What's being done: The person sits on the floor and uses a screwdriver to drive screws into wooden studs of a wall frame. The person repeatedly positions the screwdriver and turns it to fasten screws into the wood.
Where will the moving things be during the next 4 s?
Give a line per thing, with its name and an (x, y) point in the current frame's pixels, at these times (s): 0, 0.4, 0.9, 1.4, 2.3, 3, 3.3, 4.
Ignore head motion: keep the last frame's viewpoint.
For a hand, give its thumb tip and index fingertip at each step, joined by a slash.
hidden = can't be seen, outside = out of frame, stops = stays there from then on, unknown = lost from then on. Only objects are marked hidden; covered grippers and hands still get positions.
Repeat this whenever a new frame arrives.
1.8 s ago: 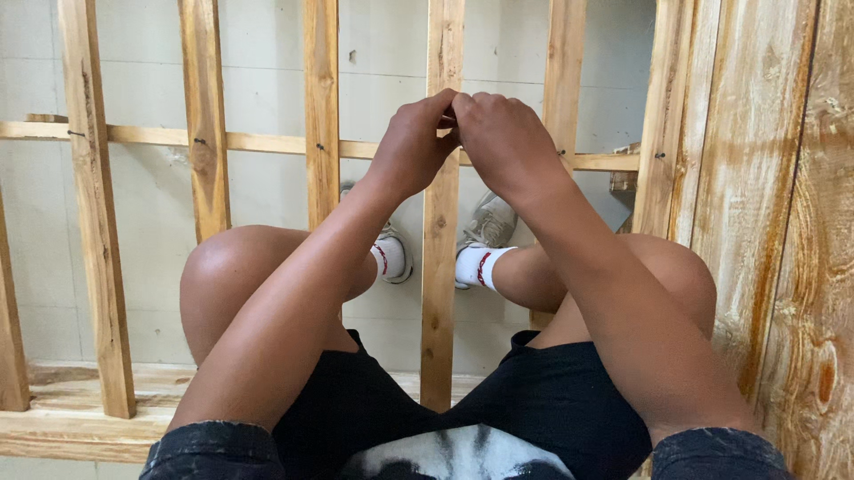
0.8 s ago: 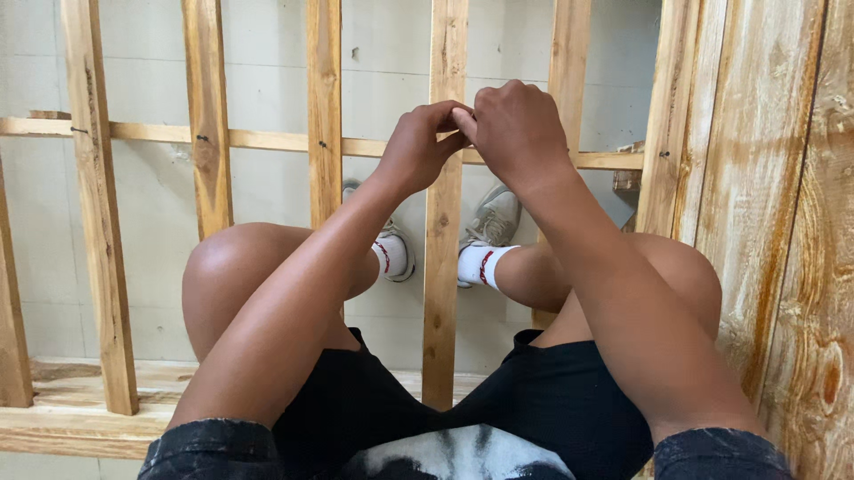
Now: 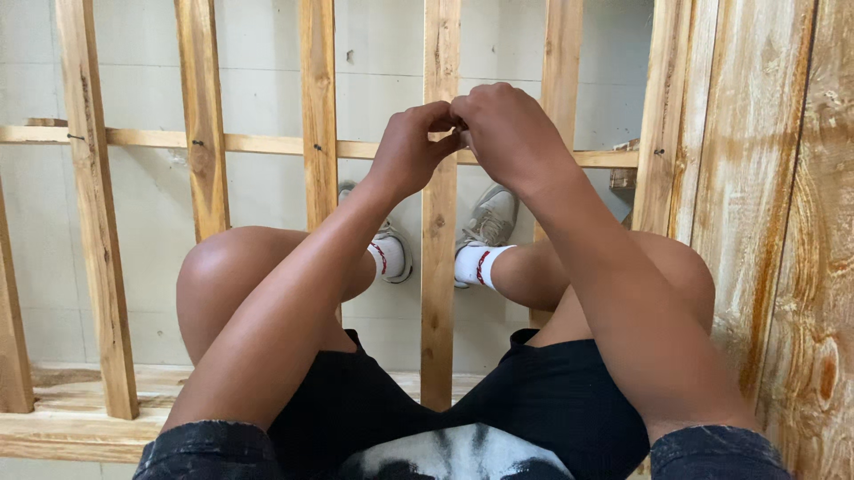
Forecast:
left hand: (468, 135)/(463, 133) (461, 138)/(457, 136) (459, 138)/(464, 130) (458, 139)/(461, 130) (453, 140)/(455, 133) (457, 138)/(461, 130) (458, 137)/(459, 134) (442, 137)/(454, 139)
right hand: (476, 127)/(470, 137) (486, 138)/(468, 152) (470, 129)/(468, 139) (467, 124)/(466, 134) (462, 115)/(472, 133) (465, 125)/(466, 135) (472, 130)/(471, 134) (457, 121)/(476, 125)

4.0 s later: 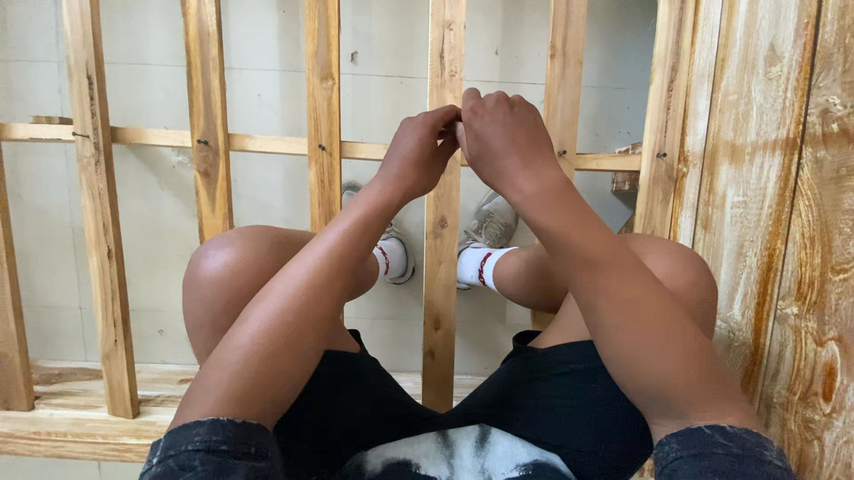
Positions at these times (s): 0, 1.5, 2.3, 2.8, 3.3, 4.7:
left hand: (447, 137)/(459, 139) (458, 127)/(469, 121) (469, 143)/(470, 126) (461, 144)/(472, 125) (433, 197)/(433, 214) (441, 200)/(436, 215)
right hand: (461, 121)/(480, 125) (467, 114)/(482, 119) (471, 124)/(465, 127) (466, 120)/(478, 118) (462, 139)/(472, 127) (469, 127)/(480, 128)

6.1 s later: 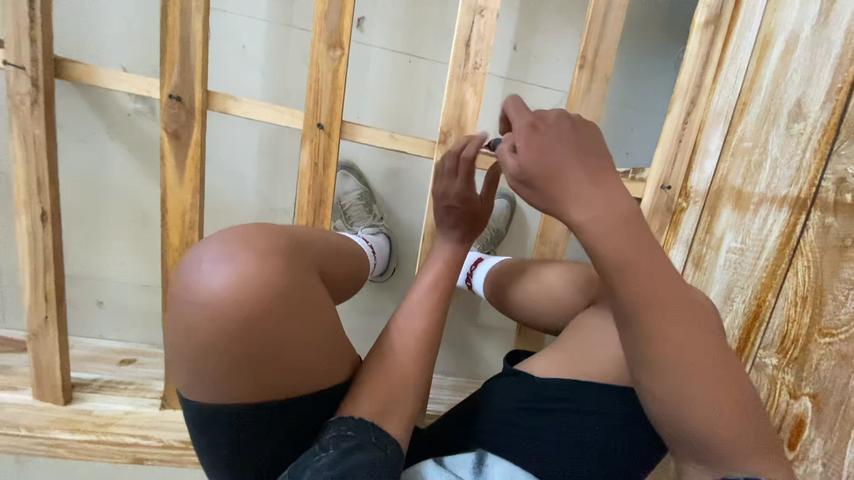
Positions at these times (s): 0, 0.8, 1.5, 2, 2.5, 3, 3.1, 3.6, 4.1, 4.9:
left hand: (499, 163)/(486, 136) (485, 154)/(496, 129) (467, 188)/(436, 187) stops
right hand: (514, 141)/(515, 143) (512, 135)/(510, 133) (496, 138)/(519, 145) (504, 129)/(516, 143) (500, 132)/(509, 138) (495, 143)/(504, 146) (490, 131)/(504, 129) (500, 138)/(506, 148) (485, 134)/(499, 123) (499, 137)/(502, 134)

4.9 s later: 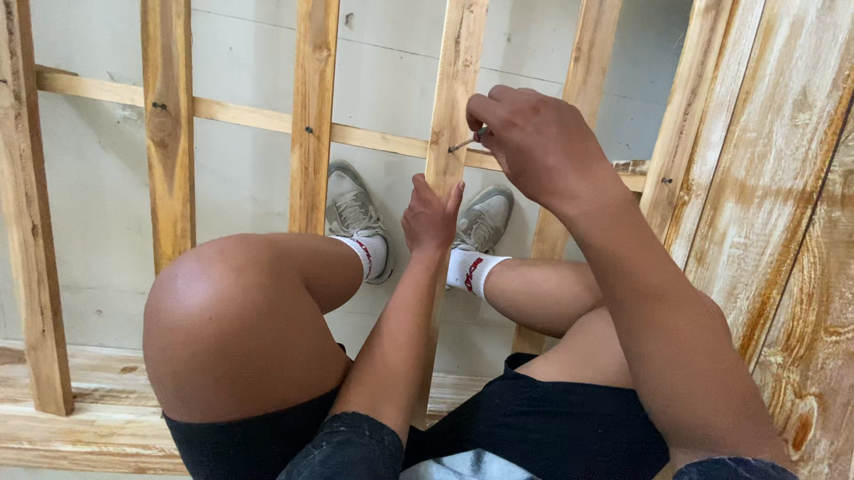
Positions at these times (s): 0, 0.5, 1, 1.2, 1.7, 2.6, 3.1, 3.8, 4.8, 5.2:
left hand: (460, 183)/(428, 186) (459, 184)/(430, 189) (459, 185)/(428, 189) (458, 184)/(427, 184) (457, 185)/(427, 186) (406, 173)/(423, 196) (410, 178)/(420, 190) (411, 179)/(422, 192) (433, 172)/(431, 186) (431, 173)/(429, 185)
right hand: (486, 136)/(489, 133) (484, 138)/(481, 129) (469, 130)/(495, 121) (480, 135)/(475, 127) (477, 130)/(492, 131) (483, 136)/(492, 138) (506, 134)/(483, 155) (508, 157)/(465, 161) (486, 147)/(514, 145) (515, 143)/(506, 146)

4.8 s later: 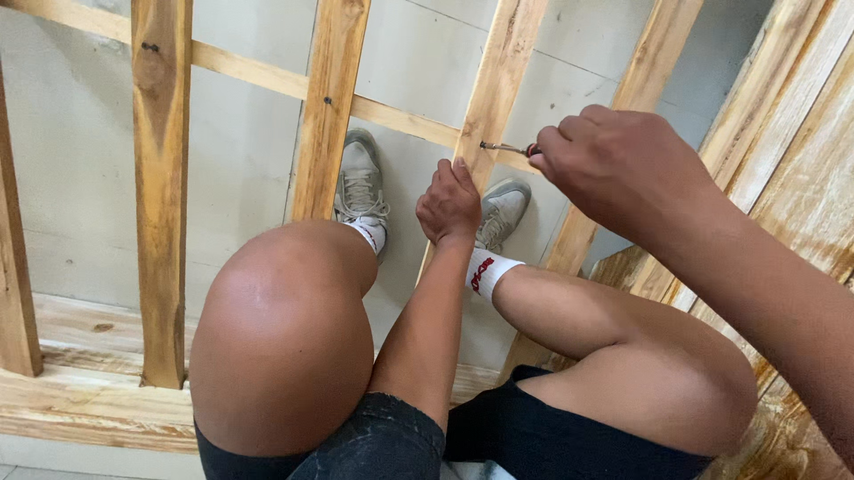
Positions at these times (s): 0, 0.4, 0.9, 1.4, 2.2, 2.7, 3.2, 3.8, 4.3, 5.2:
small metal screwdriver: (520, 151) (512, 148) (502, 146) (501, 146) hidden hidden (511, 148) (514, 150) (514, 148) (506, 154)
right hand: (540, 159)/(573, 163) (572, 158)/(561, 159) (571, 156)/(554, 159) (553, 154)/(552, 162) (558, 149)/(548, 165) (565, 149)/(544, 157) (566, 162)/(548, 174) (552, 180)/(560, 168) (526, 149)/(573, 163) (535, 170)/(542, 170)

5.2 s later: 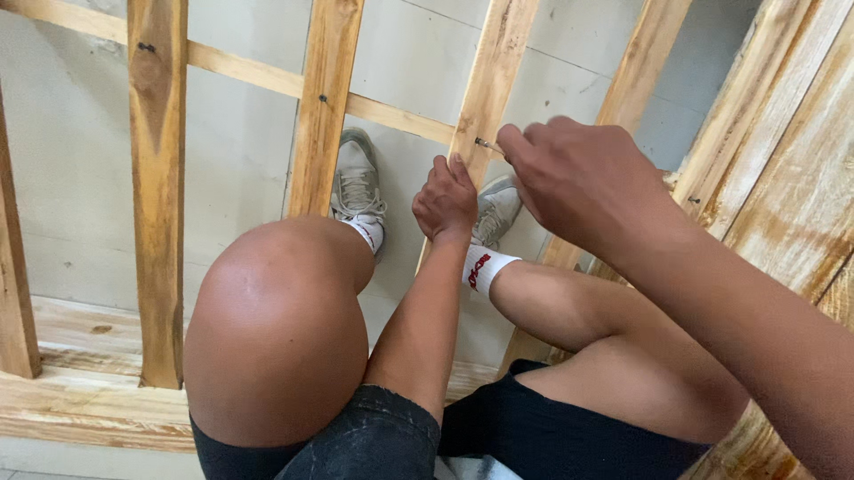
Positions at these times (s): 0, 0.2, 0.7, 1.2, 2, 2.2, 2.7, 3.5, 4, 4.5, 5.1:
small metal screwdriver: (498, 149) (506, 145) (505, 140) (503, 148) (499, 141) (501, 143) (500, 138) (532, 146) (524, 154) (517, 146) (511, 143)
right hand: (527, 165)/(533, 165) (563, 144)/(558, 169) (562, 157)/(562, 171) (529, 170)/(538, 184) (534, 175)/(533, 186) (546, 174)/(545, 190) (532, 146)/(543, 170) (568, 151)/(567, 151) (552, 182)/(553, 192) (555, 168)/(560, 188) (542, 155)/(549, 175)

